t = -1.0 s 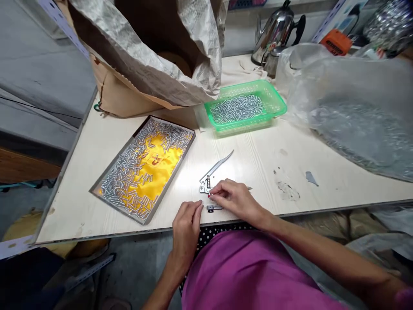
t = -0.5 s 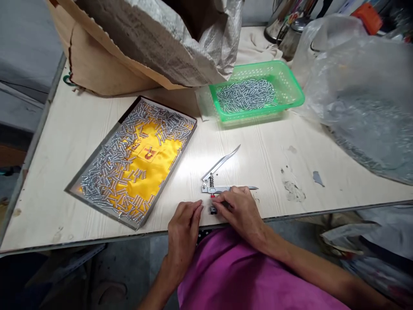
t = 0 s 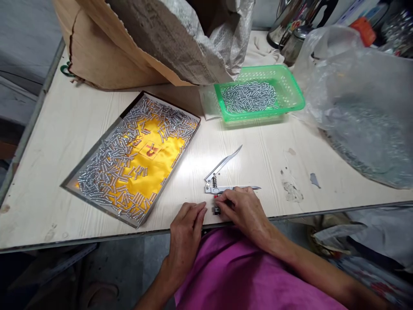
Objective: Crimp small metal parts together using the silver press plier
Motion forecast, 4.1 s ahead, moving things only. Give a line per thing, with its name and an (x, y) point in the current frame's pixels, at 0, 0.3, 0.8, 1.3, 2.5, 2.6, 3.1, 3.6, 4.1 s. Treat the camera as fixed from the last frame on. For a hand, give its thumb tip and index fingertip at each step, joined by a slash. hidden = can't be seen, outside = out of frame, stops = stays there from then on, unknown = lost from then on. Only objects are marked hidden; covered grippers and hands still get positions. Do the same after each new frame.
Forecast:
silver press plier: (219, 183) (220, 185) (222, 187) (235, 197) (247, 178) (248, 179) (237, 197) stops
small metal pin: hidden hidden (218, 208) (224, 209) hidden hidden (235, 211) (237, 213) (236, 215)
left hand: (202, 210)/(208, 204) (208, 212)/(214, 208) (221, 207)/(220, 213) (228, 210)/(224, 216) (232, 209)/(233, 206) (229, 208)/(230, 207) (244, 214)/(229, 217) (249, 214)/(229, 218) (248, 215)/(232, 217)
right hand: (217, 202)/(217, 204) (219, 203)/(219, 209) (224, 205)/(221, 209) (250, 206)/(237, 199) (268, 182)/(258, 180) (268, 184)/(259, 182) (263, 201)/(253, 202) stops

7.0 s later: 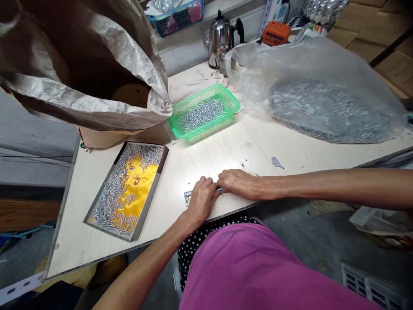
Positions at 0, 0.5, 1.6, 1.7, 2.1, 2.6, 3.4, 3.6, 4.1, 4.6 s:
silver press plier: (216, 189) (197, 191) (197, 184) (193, 191) (188, 202) (191, 206) (199, 203) stops
left hand: (221, 192)/(218, 193) (223, 204)/(216, 185) (240, 231)/(226, 207) (243, 237)/(229, 210) (208, 223)/(202, 203) (135, 183)/(139, 186) (187, 211)/(187, 215) (194, 213)/(192, 218) (197, 214)/(193, 219) (197, 214)/(193, 220)
right hand: (222, 187)/(223, 189) (222, 196)/(215, 178) (193, 221)/(197, 219) (191, 223)/(196, 221) (163, 167)/(165, 169) (195, 190)/(194, 191) (219, 203)/(215, 204) (218, 204)/(215, 204) (222, 200)/(217, 205) (216, 209)/(202, 181)

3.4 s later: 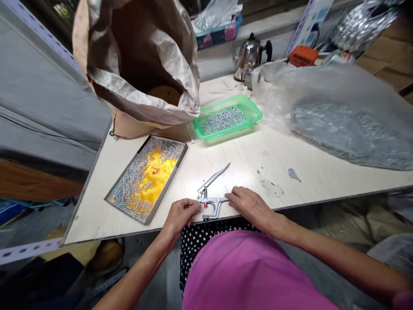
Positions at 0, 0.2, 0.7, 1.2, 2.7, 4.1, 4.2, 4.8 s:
silver press plier: (214, 198) (214, 198) (214, 198) (216, 197) (232, 189) (203, 192) (201, 193) (199, 199)
left hand: (204, 202)/(201, 207) (209, 205)/(205, 211) (211, 207)/(205, 213) (210, 208)/(205, 214) (228, 196)/(229, 184) (234, 225)/(238, 220) (225, 235)/(233, 226) (158, 163)/(159, 167)
right hand: (232, 202)/(228, 202) (232, 202)/(229, 202) (237, 199)/(231, 204) (229, 207)/(220, 178) (236, 201)/(237, 186) (194, 205)/(198, 205) (191, 205)/(195, 205) (204, 128)/(203, 121)

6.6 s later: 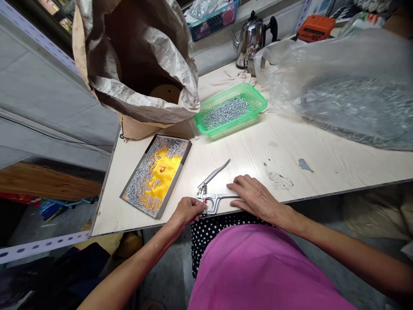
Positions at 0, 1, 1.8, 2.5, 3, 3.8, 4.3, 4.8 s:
silver press plier: (214, 194) (214, 194) (224, 189) (220, 188) (207, 192) (202, 202) (202, 202) (208, 198)
left hand: (209, 205)/(205, 210) (209, 204)/(204, 212) (227, 199)/(225, 184) (225, 197)/(222, 183) (245, 222)/(236, 199) (152, 185)/(156, 187) (154, 187)/(157, 188) (189, 200)/(189, 202)
right hand: (234, 200)/(229, 189) (229, 197)/(215, 177) (236, 197)/(231, 184) (230, 193)/(227, 182) (218, 171)/(217, 171) (192, 148)/(191, 151) (212, 171)/(207, 168) (223, 200)/(218, 194)

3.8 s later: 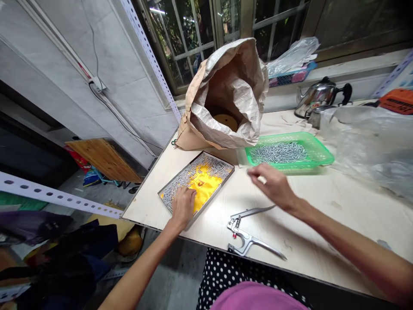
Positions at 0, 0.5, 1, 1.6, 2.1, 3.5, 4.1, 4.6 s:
silver press plier: (245, 233) (245, 233) (250, 231) (249, 231) (249, 230) (252, 229) (264, 231) (269, 228)
small metal pin: hidden hidden (231, 227) (237, 236) (236, 238) (236, 238) hidden hidden
left hand: (195, 193)/(196, 196) (192, 195)/(193, 197) (229, 224)/(225, 226) (242, 237)/(233, 242) (240, 238)/(229, 244) (243, 240)/(231, 243) (261, 243)/(263, 222) (267, 234)/(263, 227)
right hand: (251, 175)/(248, 177) (263, 205)/(256, 199) (266, 243)/(260, 232) (264, 244)/(259, 237) (268, 242)/(260, 240) (269, 244)/(265, 212) (270, 245)/(270, 225) (277, 231)/(277, 235)

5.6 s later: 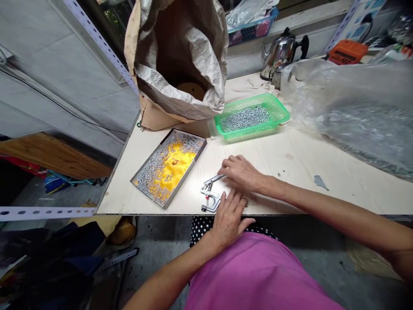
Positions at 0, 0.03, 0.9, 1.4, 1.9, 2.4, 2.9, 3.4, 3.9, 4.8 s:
silver press plier: (215, 193) (214, 193) (208, 197) (213, 193) (218, 193) (220, 192) (221, 193) (220, 193) (226, 193) (229, 188)
left hand: (254, 221)/(248, 202) (254, 222)/(247, 202) (169, 175)/(169, 178) (170, 177)/(172, 180) (209, 199)/(206, 203) (209, 201)/(203, 206) (213, 204)/(202, 210) (213, 203)/(202, 210) (224, 203)/(224, 186) (226, 196)/(224, 188)
right hand: (224, 179)/(222, 177) (220, 185)/(218, 184) (204, 145)/(200, 147) (230, 186)/(227, 184) (238, 201)/(236, 204) (238, 200)/(237, 204) (233, 206)/(226, 178) (231, 200)/(222, 176) (231, 199)/(223, 179) (234, 192)/(234, 190)

